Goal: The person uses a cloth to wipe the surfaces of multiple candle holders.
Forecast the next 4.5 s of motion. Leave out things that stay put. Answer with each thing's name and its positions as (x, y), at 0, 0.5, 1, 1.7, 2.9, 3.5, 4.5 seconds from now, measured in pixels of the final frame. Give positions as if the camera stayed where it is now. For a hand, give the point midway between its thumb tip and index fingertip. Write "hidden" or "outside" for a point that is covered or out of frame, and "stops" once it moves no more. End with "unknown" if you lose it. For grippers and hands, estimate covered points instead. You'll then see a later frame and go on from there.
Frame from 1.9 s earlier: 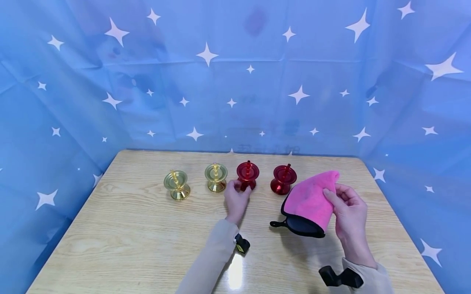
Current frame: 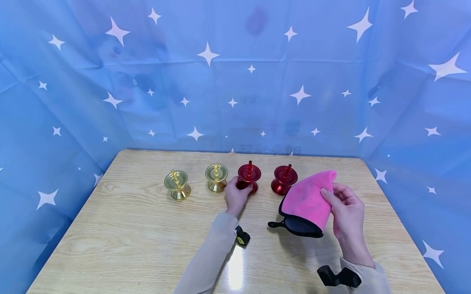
pink cloth with black trim: (307, 204) (304, 203) (296, 197) (283, 184) (279, 182) (278, 184) (283, 181)
red candle holder: (249, 176) (254, 176) (257, 174) (254, 170) (259, 170) (260, 177) (259, 171)
left hand: (255, 183) (260, 183) (261, 182) (258, 179) (264, 180) (267, 183) (262, 181)
right hand: (330, 187) (326, 186) (318, 178) (305, 163) (285, 163) (284, 169) (294, 166)

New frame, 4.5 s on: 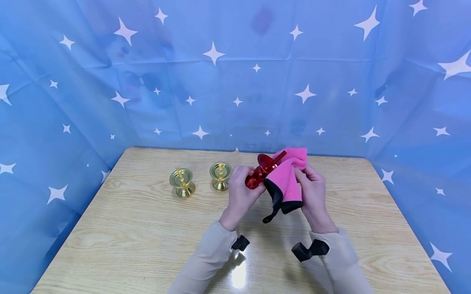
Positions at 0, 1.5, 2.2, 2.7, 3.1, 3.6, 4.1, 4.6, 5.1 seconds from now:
pink cloth with black trim: (287, 180) (284, 175) (279, 183) (276, 185) (281, 185) (291, 163) (288, 166) (283, 184) (281, 191)
right hand: (299, 165) (299, 157) (291, 165) (289, 174) (293, 176) (301, 163) (292, 171) (296, 175) (293, 171)

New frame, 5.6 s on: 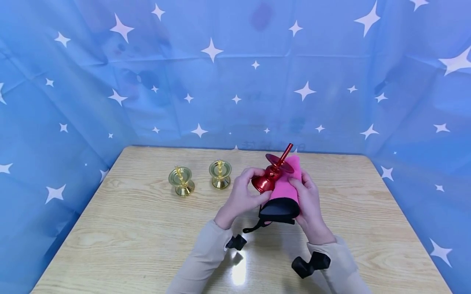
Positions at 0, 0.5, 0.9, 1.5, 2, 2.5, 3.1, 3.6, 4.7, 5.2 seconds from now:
pink cloth with black trim: (283, 194) (284, 194) (284, 194) (283, 194) (278, 196) (278, 193) (274, 199) (269, 201) stops
red candle holder: (274, 171) (278, 171) (279, 170) (280, 168) (272, 162) (272, 161) (267, 160) (269, 159) (263, 158) (262, 158)
left hand: (274, 184) (276, 184) (268, 179) (269, 179) (266, 175) (264, 176) (260, 173) (262, 173) (254, 167) (254, 167)
right hand: (295, 171) (300, 173) (302, 174) (301, 172) (292, 176) (282, 180) (285, 181) (279, 176) (279, 183) (280, 182)

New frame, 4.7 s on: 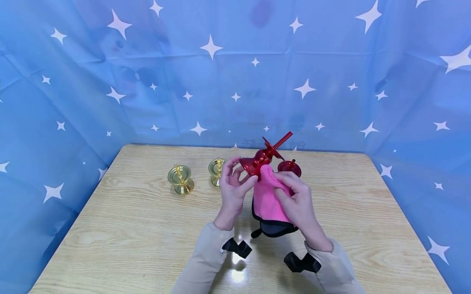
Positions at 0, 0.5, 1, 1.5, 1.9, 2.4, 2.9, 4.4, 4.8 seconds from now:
pink cloth with black trim: (270, 202) (270, 201) (271, 190) (269, 192) (265, 193) (267, 192) (265, 200) (272, 194) (271, 194)
left hand: (254, 166) (253, 166) (254, 167) (252, 166) (252, 165) (253, 166) (252, 164) (264, 167) (265, 167)
right hand: (279, 181) (280, 181) (276, 176) (280, 175) (275, 176) (279, 167) (277, 175) (288, 172) (288, 173)

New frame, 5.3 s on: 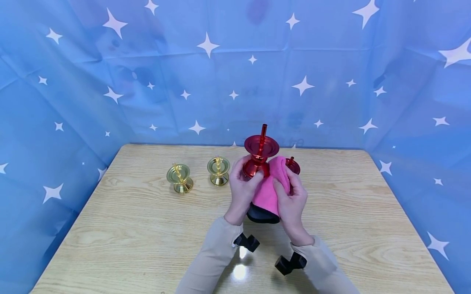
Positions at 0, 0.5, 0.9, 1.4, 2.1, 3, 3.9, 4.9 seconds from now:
pink cloth with black trim: (269, 192) (270, 190) (273, 190) (283, 188) (295, 194) (299, 196) (297, 197) (293, 192)
red candle holder: (259, 156) (257, 157) (258, 158) (253, 158) (256, 162) (256, 166) (255, 169) (254, 170)
left hand: (265, 163) (265, 164) (264, 162) (261, 163) (263, 166) (262, 171) (261, 174) (259, 177)
right hand: (285, 171) (286, 170) (290, 171) (303, 171) (316, 176) (320, 179) (319, 180) (314, 174)

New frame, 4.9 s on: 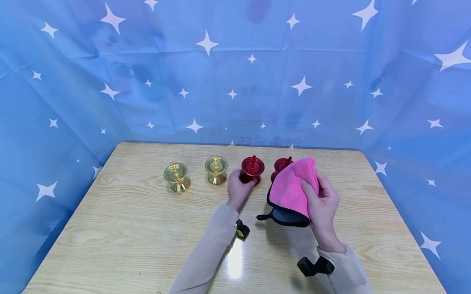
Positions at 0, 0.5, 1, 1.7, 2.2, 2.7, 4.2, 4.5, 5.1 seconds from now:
pink cloth with black trim: (291, 192) (289, 189) (287, 189) (286, 189) (287, 188) (287, 189) (272, 185) stops
gold candle holder: (216, 169) (216, 169) (216, 169) (216, 169) (216, 169) (216, 169) (239, 173) (244, 174) (246, 175)
left hand: (256, 176) (244, 180) (227, 181) (223, 177) (223, 176) (224, 177) (242, 182) (247, 183) (251, 183)
right hand: (313, 174) (309, 171) (307, 170) (306, 170) (306, 170) (306, 171) (288, 163) (284, 160) (279, 167)

